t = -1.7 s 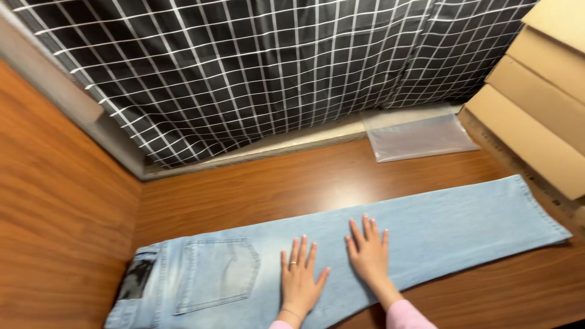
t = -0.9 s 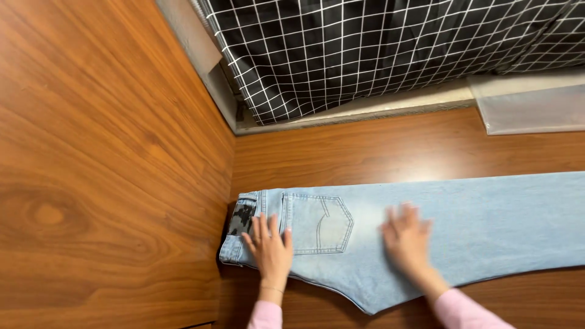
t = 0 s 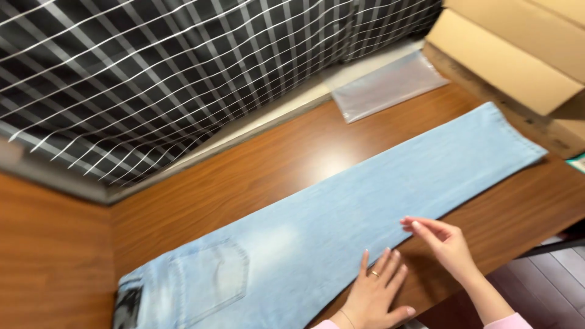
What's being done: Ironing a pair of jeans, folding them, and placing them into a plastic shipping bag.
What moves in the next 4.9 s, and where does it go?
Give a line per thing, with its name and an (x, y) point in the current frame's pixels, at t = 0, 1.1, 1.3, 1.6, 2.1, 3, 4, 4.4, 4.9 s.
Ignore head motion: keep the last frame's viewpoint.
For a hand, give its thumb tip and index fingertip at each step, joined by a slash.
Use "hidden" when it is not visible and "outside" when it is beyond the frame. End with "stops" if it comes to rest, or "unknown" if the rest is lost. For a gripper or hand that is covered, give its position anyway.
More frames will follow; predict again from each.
teal and white iron: (579, 164) outside outside (503, 199) (236, 286) (218, 282) (441, 175) (514, 137) (514, 135)
left hand: (412, 308)/(404, 267) (395, 210)/(390, 194) (386, 209)/(386, 199) (324, 248)/(325, 237) outside (240, 328)/(222, 313) (338, 231)/(325, 210) (323, 231)/(316, 215) (466, 164)/(458, 147)
right hand: (416, 228)/(407, 220) outside outside (526, 204)/(506, 186) (249, 276)/(252, 272) (213, 274)/(220, 274) (436, 157)/(441, 164) (512, 118)/(515, 124) (561, 128)/(550, 129)

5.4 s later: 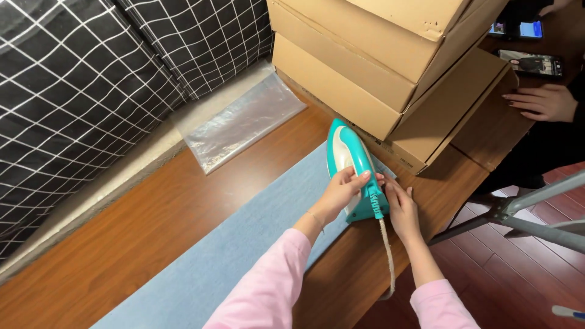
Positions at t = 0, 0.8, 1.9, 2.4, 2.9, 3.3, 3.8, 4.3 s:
teal and white iron: (355, 172) (217, 279) outside outside outside outside (250, 306) (341, 220)
left hand: (376, 170)/(375, 171) (207, 295)/(223, 286) outside outside outside outside (221, 293)/(209, 274) (209, 295)/(195, 276)
right hand: (388, 184)/(379, 179) (324, 206)/(328, 196) (200, 286)/(209, 263) outside outside outside (230, 328)/(243, 291) (338, 224)/(344, 199)

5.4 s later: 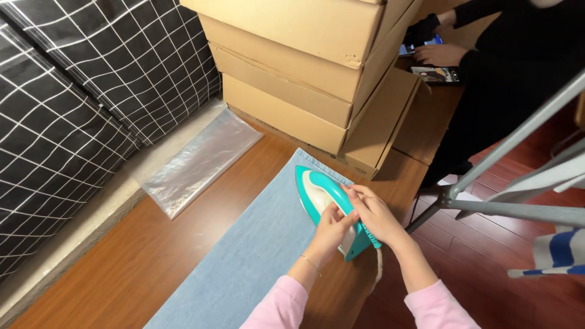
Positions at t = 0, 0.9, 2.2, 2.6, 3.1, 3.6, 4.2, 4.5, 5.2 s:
teal and white iron: (334, 208) outside outside outside (388, 278) (416, 185) (425, 186) (425, 186) hidden
left hand: (357, 214)/(351, 206) outside outside outside (310, 316)/(306, 294) (291, 288)/(298, 265) (290, 282)/(291, 262) (276, 316)/(278, 299) outside
right hand: (351, 194)/(343, 195) (262, 301)/(261, 287) outside outside (406, 284)/(403, 248) (425, 221)/(428, 193) (424, 212)/(428, 203) (311, 282)/(306, 265) outside

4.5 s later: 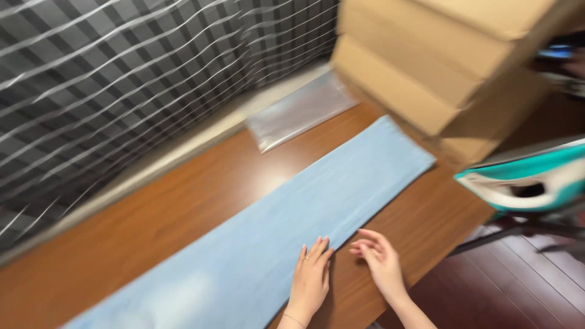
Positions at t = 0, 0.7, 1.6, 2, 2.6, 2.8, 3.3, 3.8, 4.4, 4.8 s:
light blue jeans: (247, 256) (247, 256) (243, 271) (237, 275) (233, 278) (227, 283) (221, 284) (221, 284) (199, 309) outside
left hand: (326, 264)/(331, 251) outside outside outside outside outside outside/(157, 323) outside/(154, 326) outside outside
right hand: (363, 247)/(360, 231) outside outside (246, 320)/(257, 317) (240, 318)/(257, 318) (240, 316)/(242, 293) outside outside outside outside

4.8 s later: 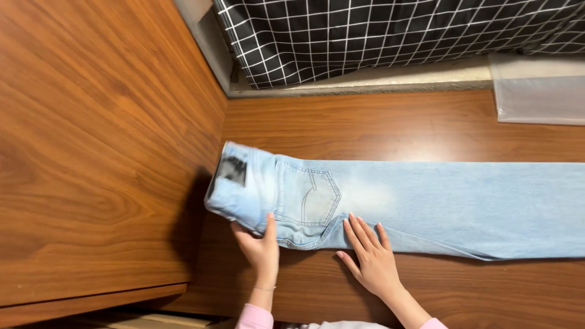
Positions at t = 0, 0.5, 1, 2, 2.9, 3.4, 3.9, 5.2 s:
light blue jeans: (425, 206) (451, 203) (456, 205) (427, 207) (385, 210) (415, 241) (422, 236) (437, 257)
left hand: (272, 217)/(242, 210) (357, 224)/(359, 212) (337, 227)/(331, 194) (336, 161)/(328, 163) (326, 307)/(326, 306) (262, 194)/(245, 191) (233, 207)/(232, 196) (353, 217)/(344, 201)
right hand: (337, 253)/(347, 220) (347, 254)/(354, 238) (343, 249)/(354, 217) (405, 249)/(396, 237) (406, 79)/(406, 72) (390, 209)/(403, 213) (409, 210)/(404, 210) outside

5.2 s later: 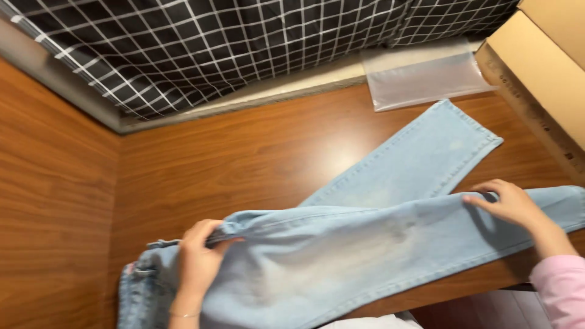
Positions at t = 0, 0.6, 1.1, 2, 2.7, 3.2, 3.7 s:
light blue jeans: (338, 251) (335, 225) (326, 230) (348, 222) (349, 228) (351, 247) (344, 199)
left hand: (242, 240)/(227, 227) (189, 240)/(177, 234) (198, 229)/(183, 227) (197, 230)/(181, 223) (199, 228)/(177, 234) (164, 219)/(139, 232) (207, 302)/(222, 307)
right hand: (466, 201)/(475, 194) (514, 201)/(520, 179) (504, 312)/(482, 239) (496, 177)/(481, 170) (479, 154)/(468, 144) unknown

